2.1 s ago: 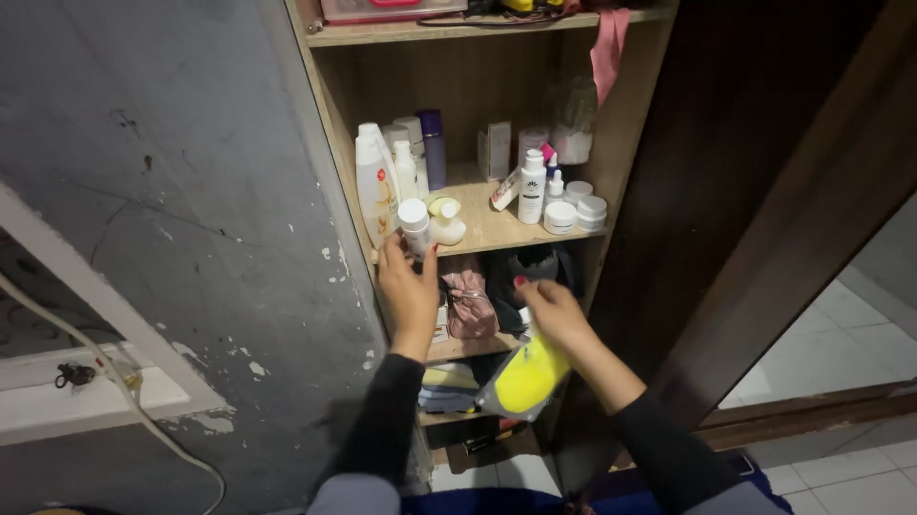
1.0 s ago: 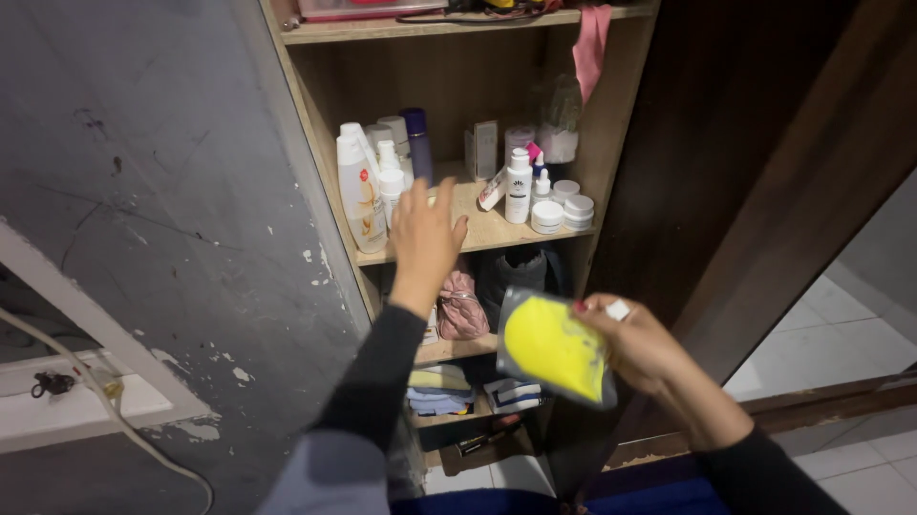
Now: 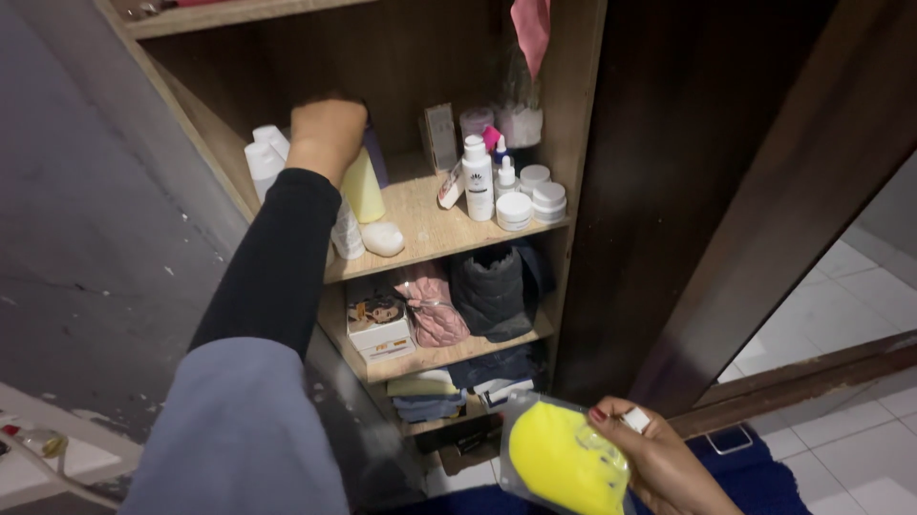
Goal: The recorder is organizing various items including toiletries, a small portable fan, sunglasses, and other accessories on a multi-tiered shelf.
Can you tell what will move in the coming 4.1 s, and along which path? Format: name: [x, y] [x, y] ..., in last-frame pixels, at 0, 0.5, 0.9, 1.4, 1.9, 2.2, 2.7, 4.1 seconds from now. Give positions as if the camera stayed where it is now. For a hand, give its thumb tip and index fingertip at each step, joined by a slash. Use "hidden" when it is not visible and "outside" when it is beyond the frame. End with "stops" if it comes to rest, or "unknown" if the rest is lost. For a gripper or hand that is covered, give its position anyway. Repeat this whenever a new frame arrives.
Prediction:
yellow item in clear plastic packet: [565, 456] [580, 465] [585, 462] [552, 440] [493, 283] [459, 210] [386, 142] [390, 145]
pale yellow bottle: [362, 186] [362, 158] stops
slim white-capped bottle: [635, 421] [659, 434] [675, 445] [611, 397] [473, 213] [431, 146] [363, 104] hidden
left hand: [346, 128]/[350, 125] [402, 242]/[397, 234] [399, 222]/[389, 229] [520, 377]/[530, 314] [455, 273]/[459, 247] [76, 86]/outside [73, 25]/outside [86, 28]/outside
right hand: [594, 412]/[589, 426] [619, 417]/[608, 424] [634, 421]/[617, 421] [582, 404]/[571, 401] [504, 318]/[507, 279] [475, 233]/[484, 201] [402, 171]/[405, 153] [420, 83]/[439, 78]

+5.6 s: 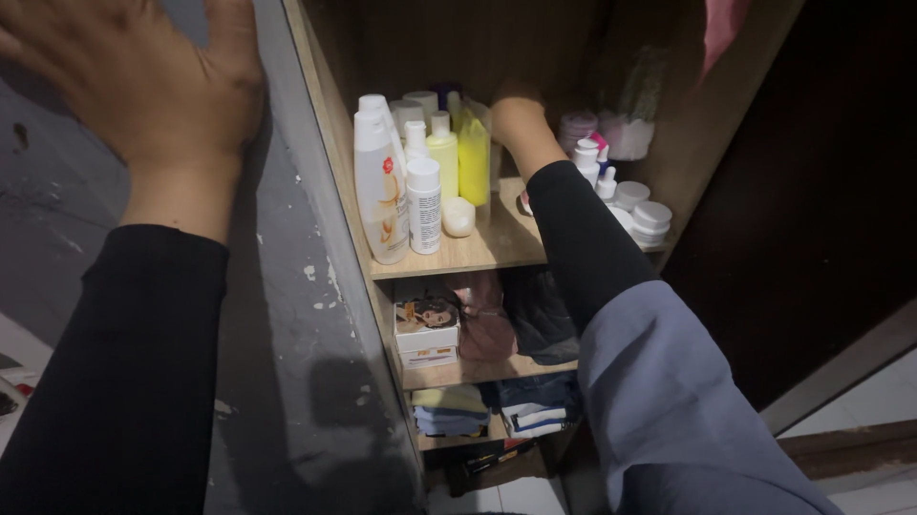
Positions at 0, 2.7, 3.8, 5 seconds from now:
cream egg-shaped container: [458, 216] [458, 216] hidden [502, 111]
white bottle with black logo: [585, 160] [511, 181] [430, 208] [430, 208]
left hand: outside outside [184, 11]/outside outside
right hand: [490, 110]/[505, 95] [523, 158]/[525, 132] [512, 175]/[498, 159] [521, 157]/[521, 104]

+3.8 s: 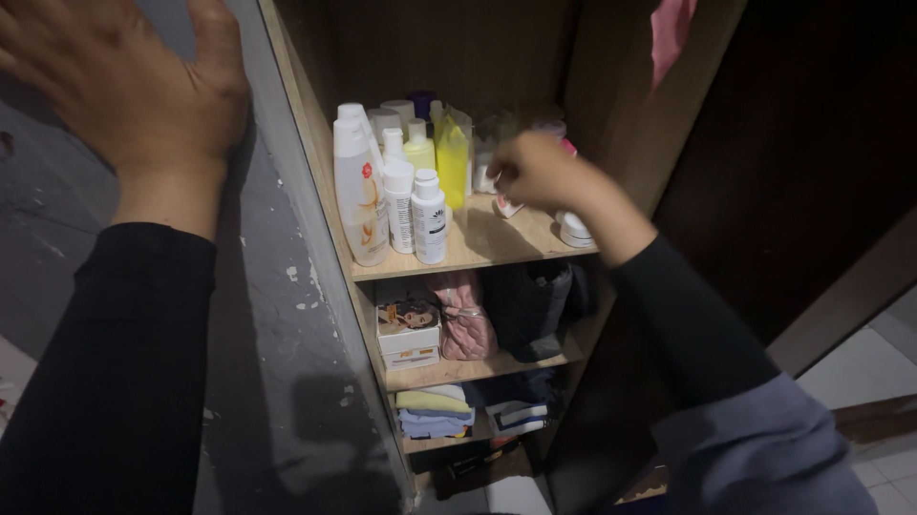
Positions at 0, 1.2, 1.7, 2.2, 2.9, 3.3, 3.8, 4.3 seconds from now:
cream egg-shaped container: hidden [499, 127] outside outside outside hidden hidden hidden
white bottle with pink cap: [509, 203] [509, 203] [509, 203] [509, 203] [525, 192] [524, 173] [527, 199] [502, 196]
left hand: [197, 34]/outside [196, 6]/outside [205, 2]/outside [207, 5]/outside [197, 1]/outside [201, 11]/outside [188, 42]/outside [161, 46]/outside
right hand: [504, 187]/[490, 173] [516, 169]/[516, 120] outside unknown

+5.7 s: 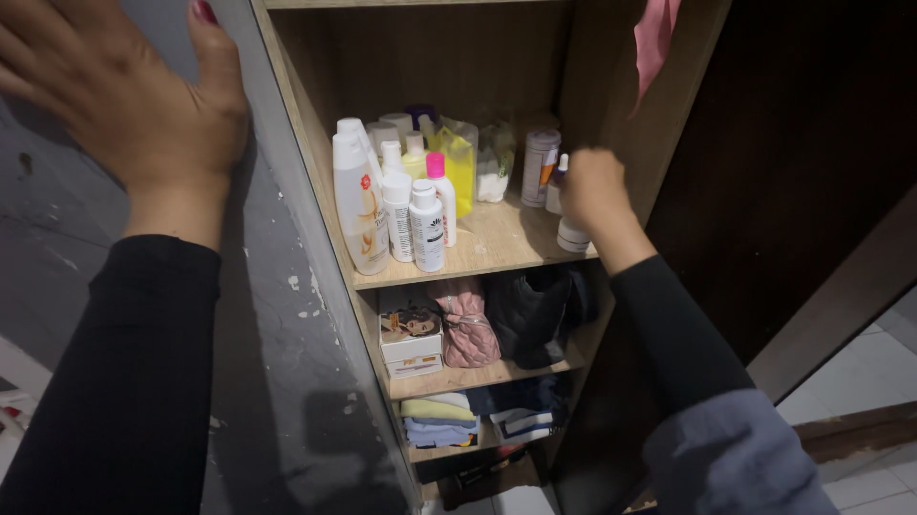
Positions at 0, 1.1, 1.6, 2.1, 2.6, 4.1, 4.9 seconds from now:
dropper bottle with blue collar: [557, 186] [556, 193] [480, 245] [460, 239] stops
stacked white jars with silver rims: [621, 222] [621, 222] [621, 222] [621, 222] hidden [568, 193] [522, 177]
white round jar: [602, 198] [602, 198] [602, 198] hidden hidden hidden [518, 202]
left hand: [192, 55]/outside [185, 56]/outside [191, 60]/outside [169, 62]/[104, 22] [151, 62]/[106, 35] [184, 69]/[111, 13] [180, 57]/[121, 19]
right hand: [566, 189]/[577, 176] [550, 176]/[565, 159] [483, 222]/[496, 200] [528, 226]/[545, 197] [564, 234]/[572, 209] [559, 216]/[578, 174] [511, 200]/[519, 163]

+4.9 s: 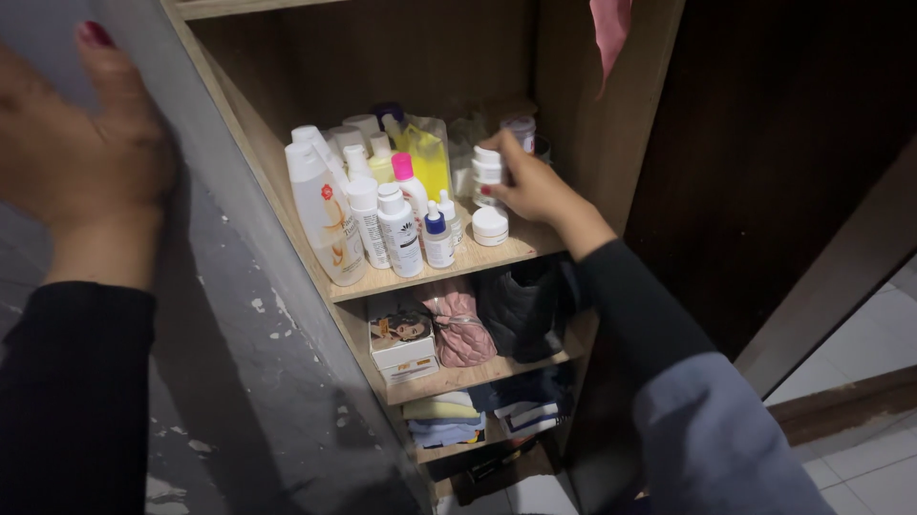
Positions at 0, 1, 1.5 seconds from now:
stacked white jars with silver rims: [489, 167] [458, 186] [458, 186]
white round jar: [489, 193] [461, 206] [461, 206]
left hand: [100, 89]/[32, 56] [82, 88]/[70, 68] [75, 83]/[69, 65]
right hand: [482, 192]/[486, 153] [478, 218]/[488, 172] [499, 206]/[505, 174]

